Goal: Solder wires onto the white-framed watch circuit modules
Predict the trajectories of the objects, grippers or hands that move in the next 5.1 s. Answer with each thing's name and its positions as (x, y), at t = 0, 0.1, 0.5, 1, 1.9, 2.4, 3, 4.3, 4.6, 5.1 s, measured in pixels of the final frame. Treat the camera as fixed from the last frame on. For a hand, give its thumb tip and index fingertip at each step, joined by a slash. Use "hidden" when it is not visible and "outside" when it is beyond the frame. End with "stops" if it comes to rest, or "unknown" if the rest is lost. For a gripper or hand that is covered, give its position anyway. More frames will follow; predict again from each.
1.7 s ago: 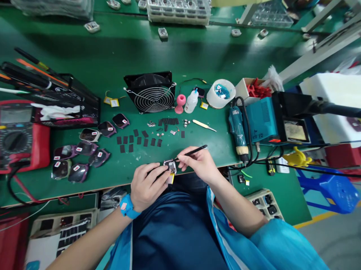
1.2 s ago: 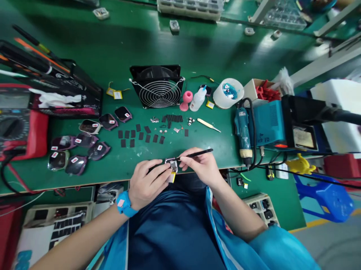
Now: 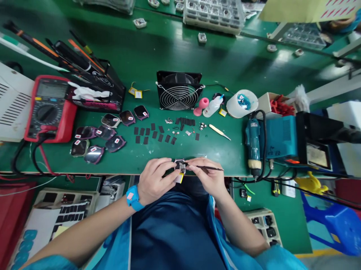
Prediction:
black tweezers: (205, 167) (206, 168) (208, 166) (209, 171) (206, 175) (207, 173) (206, 173) (215, 158) (220, 158) (226, 164)
left hand: (176, 175)/(180, 172) (176, 174)/(180, 172) (177, 175)/(180, 172) (177, 174)/(181, 172) (175, 172)/(176, 175) (176, 171)/(177, 175) (177, 172)/(177, 175) (179, 171)/(179, 176) (179, 172)/(178, 175) (179, 172)/(185, 156)
right hand: (190, 167)/(187, 168) (190, 166)/(187, 169) (195, 164)/(191, 167) (195, 173)/(192, 173) (194, 175)/(189, 176) (196, 173)/(191, 175) (195, 173)/(191, 174) (211, 158)/(204, 166) (213, 158)/(214, 158) (184, 170)/(182, 173)

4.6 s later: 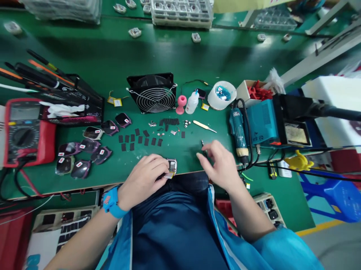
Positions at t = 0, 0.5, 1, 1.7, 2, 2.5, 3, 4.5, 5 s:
purple watch module with yellow battery: (171, 167) (170, 167) (171, 167) (170, 175) (171, 176) (160, 169) (160, 165) (160, 165) (164, 164)
black tweezers: (207, 152) (213, 157) (213, 157) (213, 157) (213, 157) (213, 157) (213, 157) (212, 159) (222, 152)
left hand: (168, 173)/(167, 176) (168, 173)/(171, 156) (170, 170)/(171, 164) (169, 176)/(169, 167) (170, 176)/(170, 167) (160, 169)/(166, 162) (158, 173)/(164, 167) stops
right hand: (197, 155)/(199, 154) (171, 171)/(170, 174) (171, 166)/(173, 172) (170, 174)/(177, 173) (169, 177)/(177, 175) (170, 171)/(169, 168) (167, 173)/(162, 169) (209, 148)/(215, 154) (191, 154)/(189, 155)

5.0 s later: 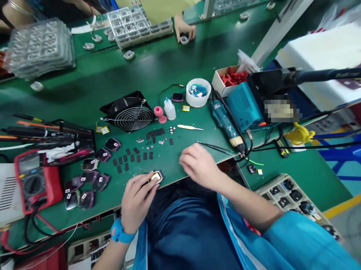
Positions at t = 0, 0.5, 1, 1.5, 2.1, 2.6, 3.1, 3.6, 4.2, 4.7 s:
purple watch module with yellow battery: (157, 177) (152, 177) (153, 184) (149, 183) (157, 180) (159, 176) stops
black tweezers: (215, 148) (215, 148) (215, 148) (205, 146) (204, 161) (191, 185) (191, 187) (191, 185) (192, 183) (191, 187)
small white and red arrow sticker: hidden hidden (159, 183) (152, 177) (160, 175) (162, 173) stops
left hand: (154, 185)/(159, 179) (151, 181)/(152, 177) (154, 185)/(157, 179) (150, 186)/(150, 182) (160, 185)/(164, 180) (162, 183)/(163, 184) (162, 183)/(165, 183) stops
right hand: (180, 161)/(179, 162) (151, 181)/(156, 181) (157, 184)/(165, 185) (200, 150)/(207, 154) (180, 170)/(181, 172) (169, 185)/(162, 187) stops

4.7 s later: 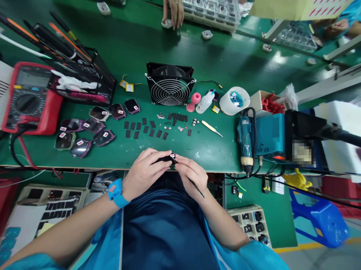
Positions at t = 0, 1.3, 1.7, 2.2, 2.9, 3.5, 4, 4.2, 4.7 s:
purple watch module with yellow battery: (169, 159) (168, 159) (168, 158) (166, 159) (168, 163) (170, 163) (180, 179) (173, 168) (168, 166)
black tweezers: (191, 181) (189, 174) (196, 166) (199, 143) (216, 150) (212, 150) (208, 150) stops
small white and red arrow sticker: (173, 156) (171, 156) (173, 156) (182, 132) hidden hidden hidden hidden hidden
left hand: (168, 166)/(171, 165) (165, 166)/(173, 162) (164, 166)/(173, 162) (165, 165)/(172, 162) (168, 169)/(168, 153) (172, 166)/(179, 155) (181, 186)/(186, 169) (175, 173)/(179, 158) (169, 170)/(176, 156)
right hand: (178, 170)/(172, 167) (178, 167)/(171, 164) (183, 161)/(179, 162) (190, 138)/(184, 136) (209, 154)/(207, 147) (212, 156)/(213, 151) (190, 180)/(186, 175) (181, 172)/(182, 165) (173, 173)/(178, 163)

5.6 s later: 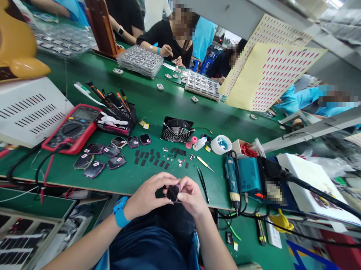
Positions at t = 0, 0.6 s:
left hand: (172, 198)/(178, 183) (166, 171)/(168, 171)

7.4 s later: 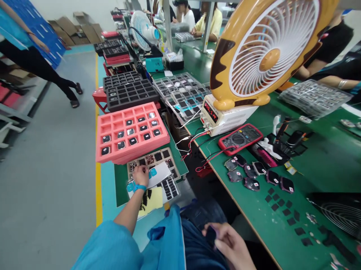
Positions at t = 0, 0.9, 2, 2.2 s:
purple watch module with yellow battery: (212, 236) (169, 192) (172, 192) (173, 190)
left hand: (147, 165)/(143, 164) (144, 168)/(141, 167) (144, 173)/(142, 172) (148, 175)/(146, 174)
right hand: (217, 243)/(220, 243) (167, 195)/(173, 193) (171, 188)/(171, 191) (171, 188)/(172, 190)

